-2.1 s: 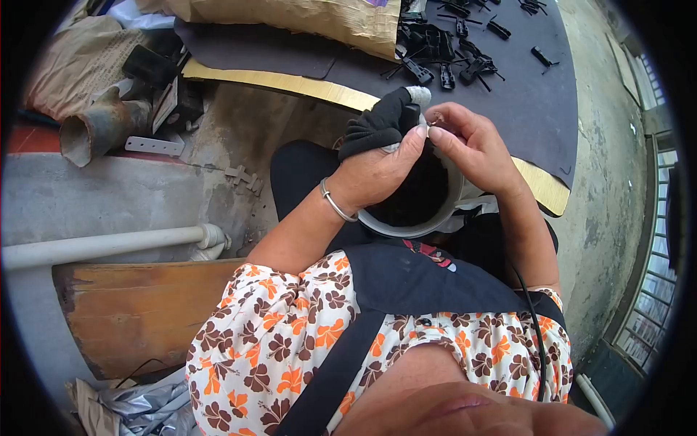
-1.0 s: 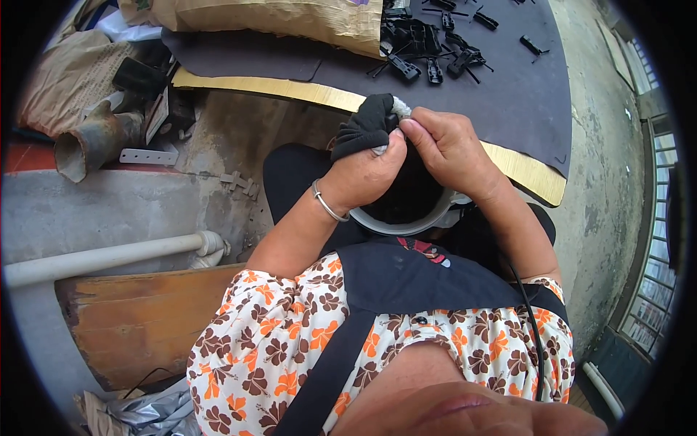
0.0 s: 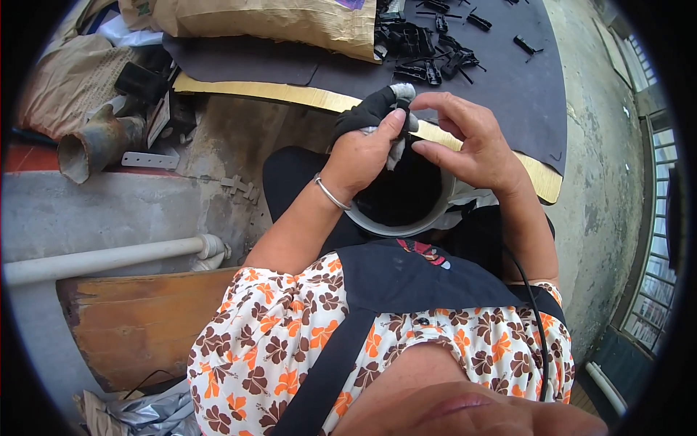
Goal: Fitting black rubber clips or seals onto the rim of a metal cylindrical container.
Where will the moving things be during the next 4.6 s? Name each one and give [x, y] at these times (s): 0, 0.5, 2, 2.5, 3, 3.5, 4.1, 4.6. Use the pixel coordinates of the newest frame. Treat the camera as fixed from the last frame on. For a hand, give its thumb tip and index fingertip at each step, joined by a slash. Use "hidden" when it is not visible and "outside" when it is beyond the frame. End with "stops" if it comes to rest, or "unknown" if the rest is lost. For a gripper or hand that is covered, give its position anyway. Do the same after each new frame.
small metal blade: [427, 118] hidden hidden [419, 87] [430, 116] [430, 108] [432, 112] [433, 116]
black plastic clip: [411, 72] [411, 72] [411, 72] [409, 74] [408, 116] [408, 113] [405, 111] [402, 109]
left hand: [401, 114]/[410, 105] [406, 128]/[406, 104] [404, 132]/[409, 117] [394, 133]/[393, 112] [400, 122]/[410, 93] [411, 127]/[417, 101] [408, 126]/[412, 99] [399, 118]/[403, 97]
right hand: [427, 139]/[415, 105] [409, 121]/[419, 130] [413, 122]/[424, 132] [416, 93]/[424, 88] [425, 125]/[421, 101] [414, 108]/[423, 114] [409, 116]/[414, 129] [422, 124]/[422, 118]

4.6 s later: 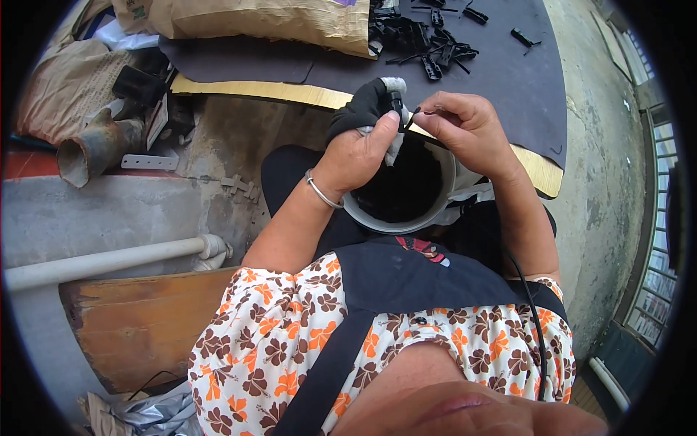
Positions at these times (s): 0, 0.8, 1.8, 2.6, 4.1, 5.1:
small metal blade: [429, 111] hidden [437, 110] hidden hidden [429, 78]
black plastic clip: [431, 69] [431, 69] [418, 109] hidden [405, 118] hidden
left hand: [395, 114]/[398, 93] [401, 130]/[401, 106] [419, 114]/[422, 91] [414, 123]/[419, 99] [410, 130]/[413, 120] [399, 111]/[390, 91]
right hand: [418, 120]/[418, 114] [402, 117]/[411, 129] [427, 137]/[435, 105] [420, 113]/[422, 119] [413, 122]/[427, 132] [438, 82]/[441, 74]

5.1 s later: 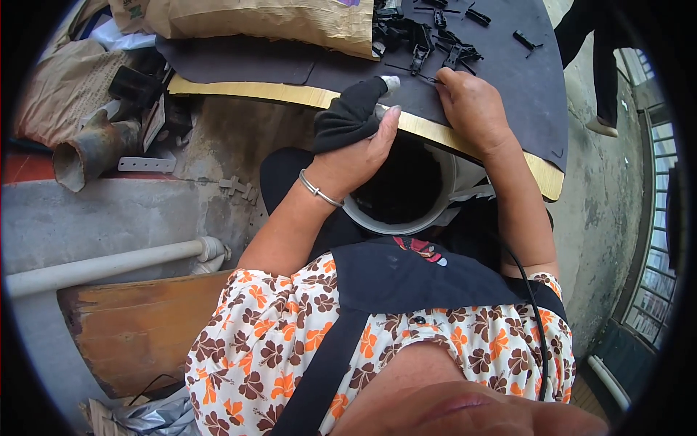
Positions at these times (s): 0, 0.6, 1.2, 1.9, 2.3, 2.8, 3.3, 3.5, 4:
small metal blade: [431, 80] [444, 99] [443, 107] [443, 117] hidden hidden hidden hidden [479, 90]
black plastic clip: [419, 57] [425, 116] [414, 112] [402, 108] [413, 117] [417, 117] hidden hidden hidden
black plastic clip: hidden [470, 55] [470, 55] [470, 55] [470, 55] [470, 55] [470, 55] [470, 55] [471, 85]
black plastic clip: [451, 60] [451, 60] [451, 60] [451, 60] [451, 60] [451, 60] [451, 60] [451, 60] [442, 76]
left hand: [402, 113]/[393, 93] [426, 137]/[428, 111] [413, 126]/[417, 100] [402, 117]/[404, 96] [413, 131]/[419, 119] [422, 131]/[425, 118] [419, 133]/[420, 113] [410, 150]/[412, 124] [425, 120]/[426, 99]
right hand: [440, 84]/[443, 76] [427, 110]/[437, 99] [417, 113]/[420, 125] [431, 122]/[429, 114] [428, 121]/[436, 128] [428, 120]/[435, 140] [416, 123]/[423, 138] [424, 117]/[434, 124] [476, 91]/[481, 88]

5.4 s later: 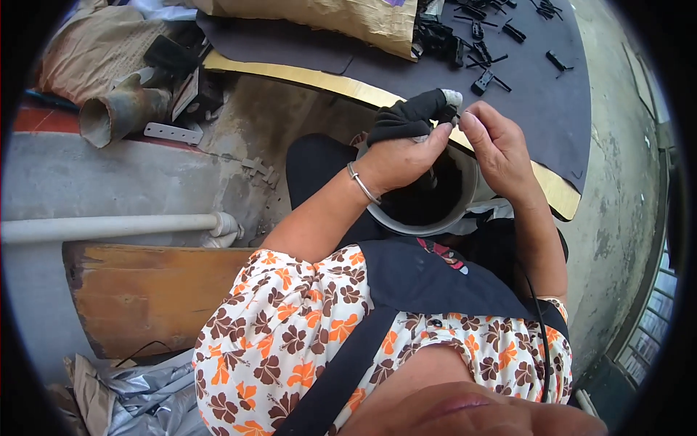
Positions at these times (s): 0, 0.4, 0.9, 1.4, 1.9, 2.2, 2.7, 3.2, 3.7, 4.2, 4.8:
small metal blade: hidden hidden [457, 141] [472, 123] [478, 109] [481, 101] [486, 89] [471, 141] hidden hidden [454, 129]
black plastic clip: [449, 113] [458, 117] [447, 109] [459, 124] [449, 123] [437, 124] hidden hidden hidden hidden hidden
black plastic clip: [481, 83] [481, 83] [481, 83] [481, 83] [481, 83] [481, 83] [470, 80] [459, 111] [452, 117] [491, 141] [439, 119]
left hand: [450, 127]/[451, 101] [447, 129]/[453, 102] [445, 121]/[444, 96] [457, 136]/[464, 114] [443, 134]/[451, 119] [436, 135]/[439, 122] [448, 126]/[457, 89] [456, 126]/[458, 99] [452, 132]/[460, 105] [491, 155]/[500, 122] [441, 135]/[447, 106]
right hand: [463, 117]/[466, 130] [455, 119]/[460, 135] [456, 139]/[455, 136] [457, 133]/[459, 138] [450, 127]/[456, 138] [439, 126]/[445, 136] [477, 94]/[475, 88] [457, 137]/[467, 130] [459, 122]/[463, 131] [471, 111]/[465, 124] [459, 130]/[459, 144]

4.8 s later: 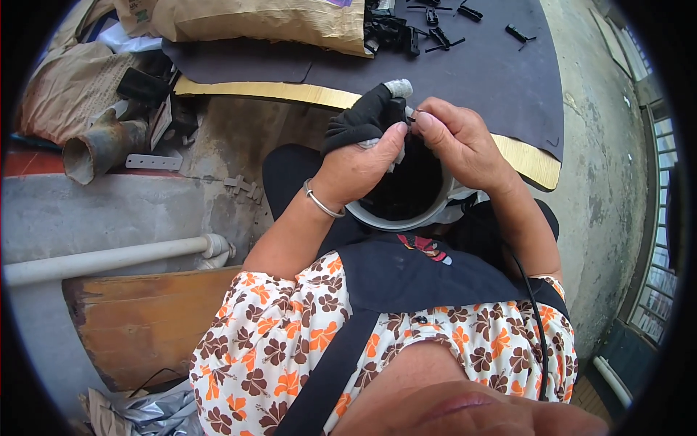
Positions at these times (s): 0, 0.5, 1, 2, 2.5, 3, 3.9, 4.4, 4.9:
small metal blade: [414, 118] [424, 118] [432, 118] [467, 95] [481, 85] [439, 136] [528, 79] [547, 69] [456, 116]
black plastic clip: [396, 110] [387, 104] [377, 98] [400, 114] hidden hidden hidden hidden hidden
bunch of black plastic clips: hidden hidden hidden [392, 31] [392, 31] outside [468, 69] [464, 60] [464, 60]
left hand: [402, 126]/[405, 97] [406, 126]/[408, 95] [390, 108]/[387, 83] [406, 128]/[407, 108] [440, 6]/outside outside [488, 49]/[495, 36] [495, 35]/[495, 37] [430, 85]/[431, 48]
right hand: [418, 118]/[422, 131] [408, 118]/[412, 131] [429, 122]/[422, 115] [408, 112]/[416, 130] [480, 89]/[489, 99] [444, 140]/[460, 140] [524, 83]/[531, 92] [542, 71]/[545, 82] [448, 120]/[456, 120]

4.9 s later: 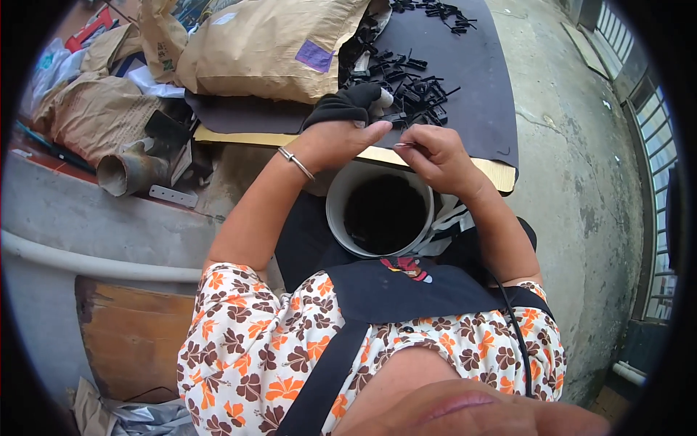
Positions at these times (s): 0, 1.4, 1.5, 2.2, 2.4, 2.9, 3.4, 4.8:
small metal blade: [405, 144] hidden hidden [401, 159] [406, 152] [417, 136] [427, 122] hidden
black plastic clip: [394, 119] hidden hidden [382, 169] [378, 168] hidden hidden hidden
black plastic clip: hidden [386, 123] [386, 123] [386, 123] [386, 123] [386, 123] [399, 137] [387, 160]
left hand: [385, 124]/[384, 96] [380, 174]/[383, 148] [380, 177]/[384, 149] [387, 183]/[399, 165] [383, 178]/[393, 167] [385, 180]/[385, 165] [372, 156]/[369, 133] [393, 175]/[397, 149]
right hand: [399, 148]/[406, 147] [381, 162]/[385, 172] [381, 170]/[379, 179] [389, 173]/[393, 176] [391, 174]/[398, 180] [392, 167]/[405, 174] [425, 124]/[430, 124] [396, 162]/[404, 173]

